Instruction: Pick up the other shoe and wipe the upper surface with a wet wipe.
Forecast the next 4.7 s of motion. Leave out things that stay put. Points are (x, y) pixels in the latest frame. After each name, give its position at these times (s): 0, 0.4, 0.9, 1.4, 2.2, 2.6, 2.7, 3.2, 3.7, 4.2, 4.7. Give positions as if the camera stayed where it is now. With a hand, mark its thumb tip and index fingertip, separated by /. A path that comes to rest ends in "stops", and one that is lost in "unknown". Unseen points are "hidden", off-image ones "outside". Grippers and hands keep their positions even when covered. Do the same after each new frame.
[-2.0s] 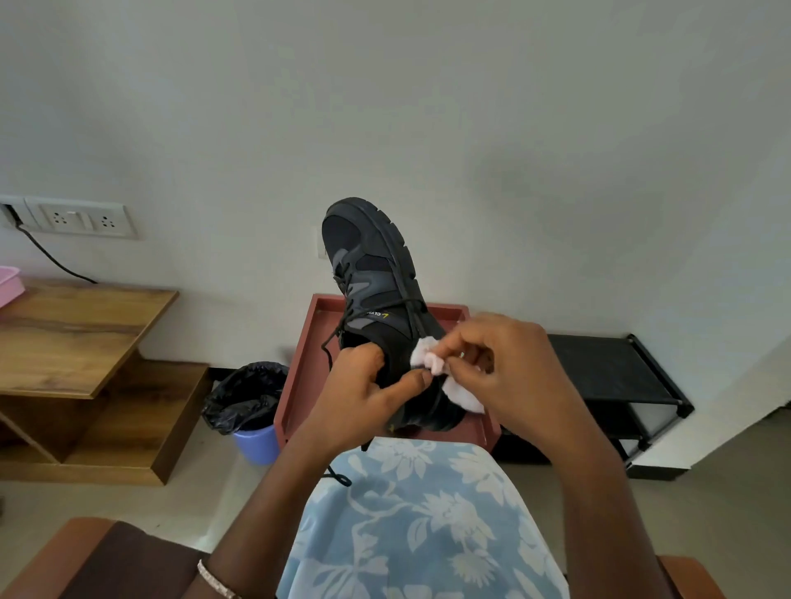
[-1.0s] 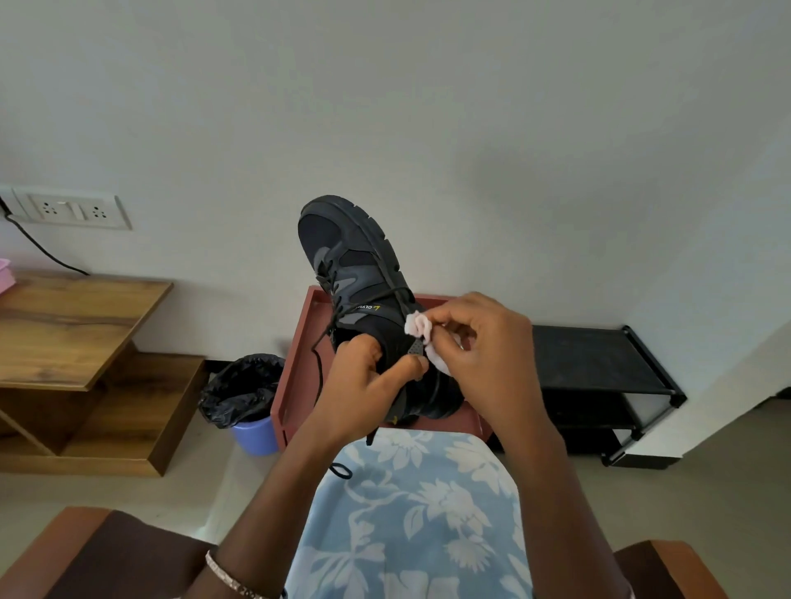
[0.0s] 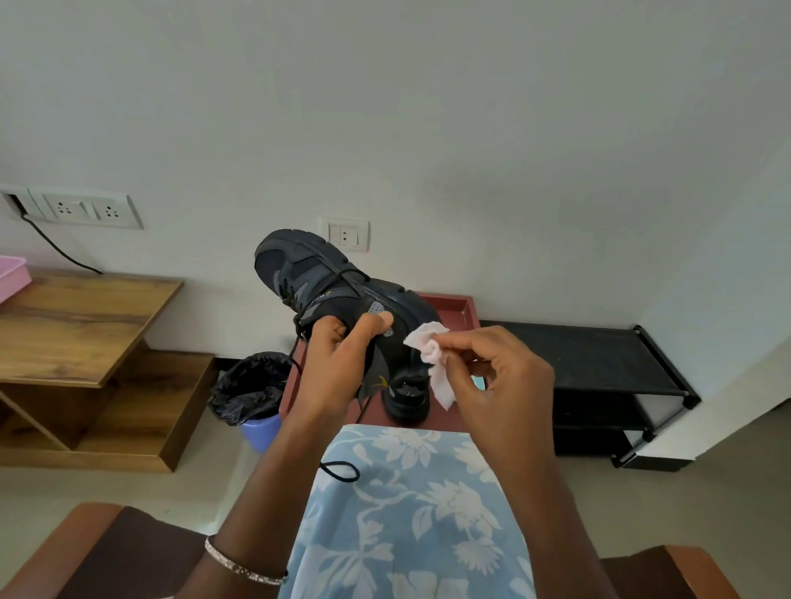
black sneaker: (344, 296) (329, 304) (322, 301) (352, 320) (320, 349) (322, 341) (327, 340) (333, 333) (370, 320) (337, 338) (343, 335)
crumpled white wet wipe: (431, 353) (385, 333) (375, 366) (366, 351) (365, 314) (380, 321) (387, 330) (391, 324) (393, 314) (391, 307) (403, 309)
left hand: (391, 312)/(375, 348) (354, 297)/(397, 369) (327, 293)/(408, 360) (320, 291)/(372, 310) (355, 281)/(423, 330) (347, 280)/(415, 344) (348, 281)/(395, 354) (355, 271)/(424, 353) (334, 261)/(402, 334) (364, 293)/(439, 318) (366, 295)/(441, 316)
right hand: (450, 350)/(442, 334) (384, 344)/(380, 346) (374, 348)/(358, 339) (378, 360)/(373, 350) (385, 301)/(378, 297) (396, 331)/(387, 313) (401, 346)/(396, 329) (401, 340)/(404, 323) (405, 319)/(401, 299) (406, 307)/(397, 300) (424, 310)/(408, 302)

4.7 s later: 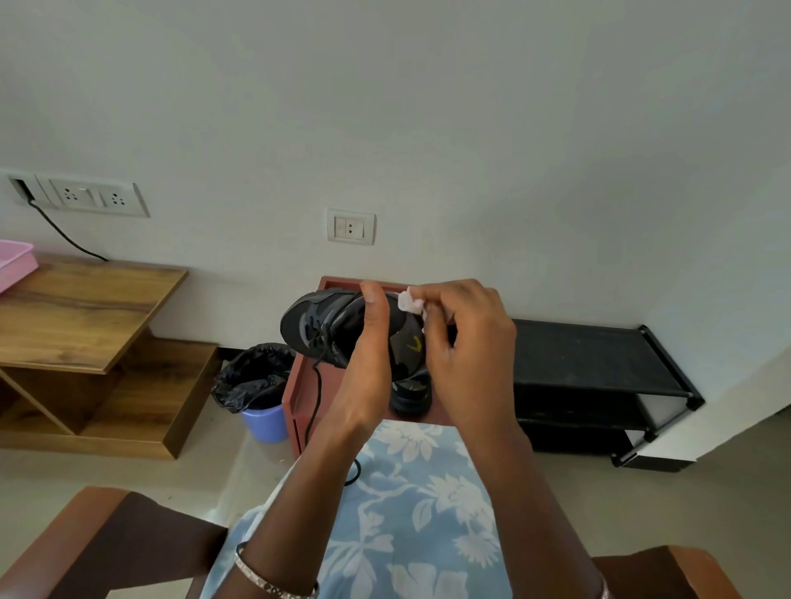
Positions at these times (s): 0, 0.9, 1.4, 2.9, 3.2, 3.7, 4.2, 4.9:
black sneaker: (350, 327) (347, 311) (341, 316) (387, 344) (390, 340) (390, 345) (394, 313) (378, 310)
crumpled white wet wipe: (410, 303) (401, 302) (418, 300) (425, 308) (421, 289) (420, 325) (387, 336) (379, 331)
left hand: (374, 288)/(449, 311) (373, 285)/(431, 312) (358, 280)/(419, 291) (368, 251)/(416, 285) (366, 249)/(431, 279) (350, 251)/(423, 279) (330, 249)/(421, 287) (281, 253)/(375, 254)
right hand: (431, 304)/(416, 296) (428, 310)/(408, 304) (445, 299)/(426, 288) (441, 335)/(432, 309) (441, 301)/(432, 285) (432, 326)/(424, 314) (404, 339)/(400, 330) (405, 326)/(394, 325)

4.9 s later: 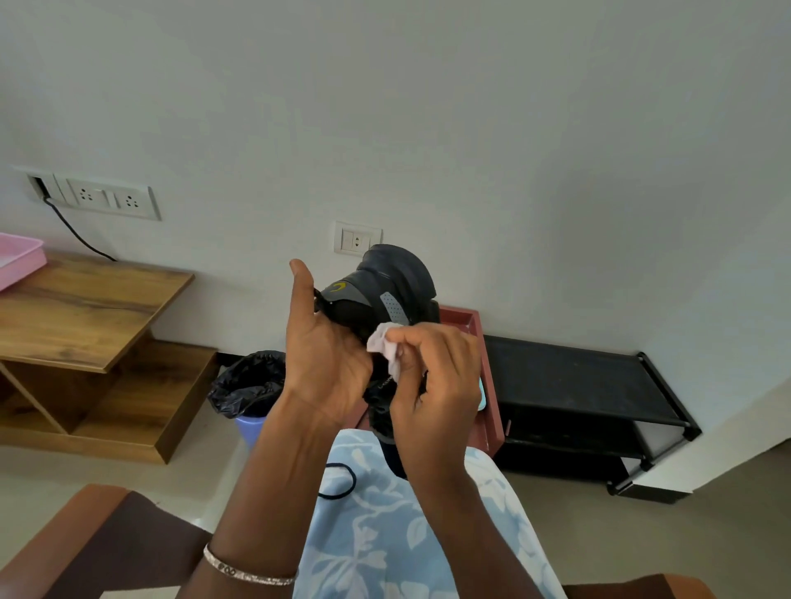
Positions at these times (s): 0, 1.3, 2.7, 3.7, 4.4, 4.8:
black sneaker: (386, 324) (392, 352) (398, 363) (416, 363) (409, 358) (402, 350)
crumpled white wet wipe: (386, 343) (399, 308) (407, 310) (453, 327) (441, 293) (427, 277)
left hand: (296, 264)/(386, 269) (323, 275)/(394, 279) (374, 283)/(441, 307) (407, 277)/(446, 306) (420, 276)/(433, 290) (409, 260)/(433, 279)
right hand: (411, 341)/(400, 339) (415, 304)/(411, 297) (426, 302)/(419, 296) (475, 324)/(467, 321) (461, 288)/(449, 283) (453, 281)/(439, 272)

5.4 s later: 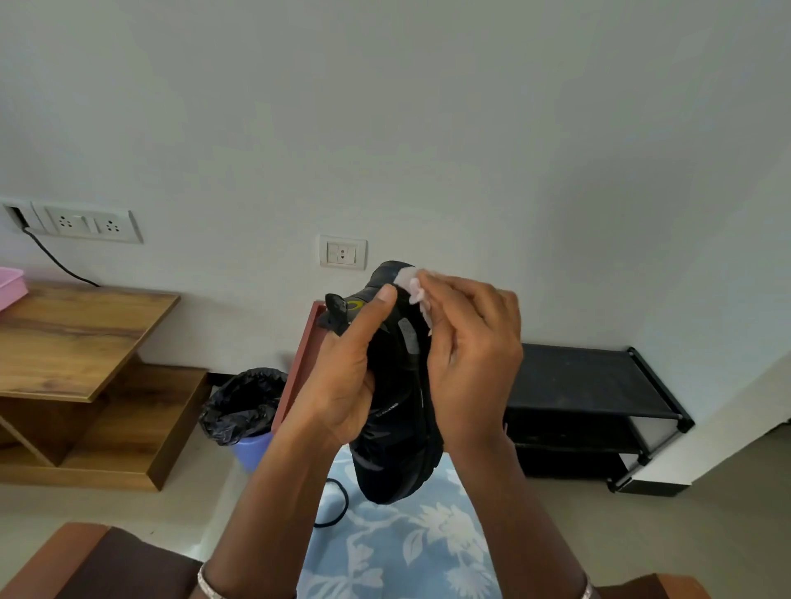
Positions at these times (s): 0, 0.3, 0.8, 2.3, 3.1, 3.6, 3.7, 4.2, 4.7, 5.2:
black sneaker: (393, 377) (387, 376) (387, 378) (382, 365) (384, 355) (367, 317) (367, 323) (363, 327) (382, 351) (380, 346)
crumpled white wet wipe: (413, 288) (420, 349) (414, 333) (403, 324) (405, 320) (382, 334) (381, 372) (396, 348) (385, 309) (398, 314)
left hand: (392, 291)/(424, 295) (355, 277)/(391, 292) (351, 281)/(385, 292) (347, 274)/(380, 282) (365, 272)/(388, 278) (330, 264)/(358, 264) (315, 257)/(339, 253) (314, 265)/(336, 262) (349, 275)/(378, 279) (356, 276)/(381, 278)
right hand: (440, 293)/(435, 274) (432, 356)/(436, 344) (428, 343)/(430, 332) (417, 327)/(416, 315) (418, 327)/(411, 311) (400, 350)/(388, 337) (395, 374)/(387, 363) (410, 357)/(403, 349) (406, 315)/(396, 307) (407, 311)/(406, 302)

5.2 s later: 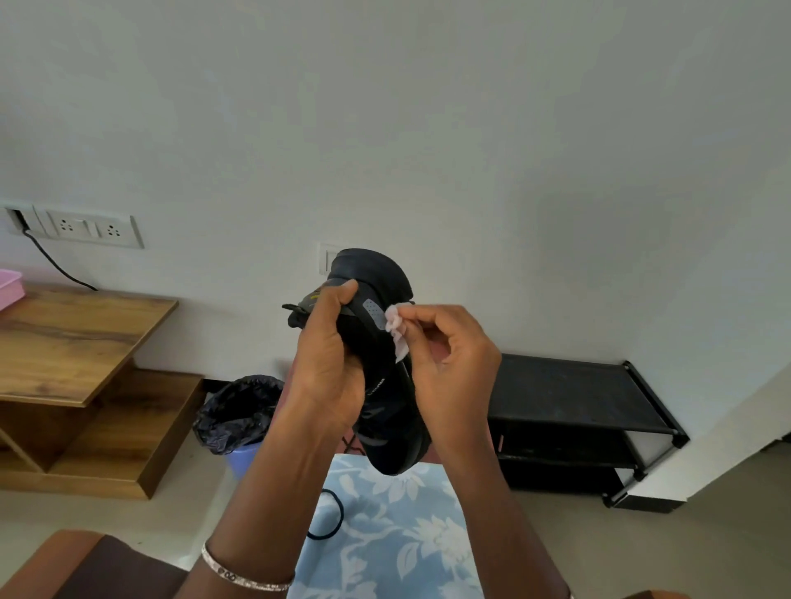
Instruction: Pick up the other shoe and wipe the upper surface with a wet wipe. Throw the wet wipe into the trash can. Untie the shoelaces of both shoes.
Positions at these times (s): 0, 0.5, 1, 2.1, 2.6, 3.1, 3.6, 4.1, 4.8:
black sneaker: (378, 356) (362, 349) (366, 333) (355, 379) (350, 373) (343, 368) stops
crumpled white wet wipe: (397, 325) (409, 361) (358, 371) (461, 363) (409, 380) (308, 359) (250, 367) hidden hidden
left hand: (356, 287)/(381, 290) (308, 279)/(321, 277) (315, 279)/(331, 278) (379, 376)/(367, 370) (351, 414)/(343, 403) (292, 368)/(301, 371) (221, 377)/(226, 374) (300, 364)/(308, 357) (378, 390)/(381, 383)
right hand: (406, 322)/(405, 314) (415, 364)/(419, 353) (369, 374)/(366, 361) (462, 367)/(471, 359) (409, 378)/(412, 370) (310, 359)/(309, 357) (281, 351)/(272, 345) (401, 380)/(396, 373) (390, 397)/(406, 374)

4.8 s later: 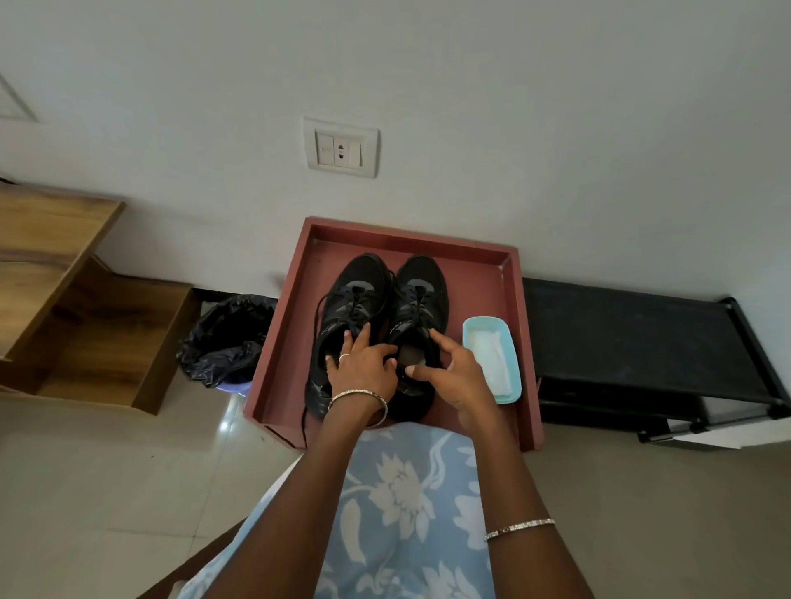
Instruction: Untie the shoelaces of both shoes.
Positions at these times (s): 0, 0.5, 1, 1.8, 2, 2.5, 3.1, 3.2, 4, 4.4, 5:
left hand: (390, 358)/(396, 344) (371, 325)/(369, 311) (406, 333)/(393, 310) (416, 324)/(410, 310) (414, 326)/(413, 309) (411, 325)/(412, 311) (407, 323)/(411, 310) (405, 324)/(410, 310) (402, 331)/(405, 328) (390, 283)/(381, 304) (285, 276)/(306, 286)
right hand: (407, 371)/(431, 332) (398, 302)/(407, 300) (459, 267)/(458, 258) (437, 298)/(446, 248) (449, 297)/(453, 277) (418, 316)/(423, 309) (420, 336)/(426, 327) (416, 332)/(428, 328) (407, 333)/(431, 336) (443, 298)/(449, 311) (514, 293)/(494, 292)

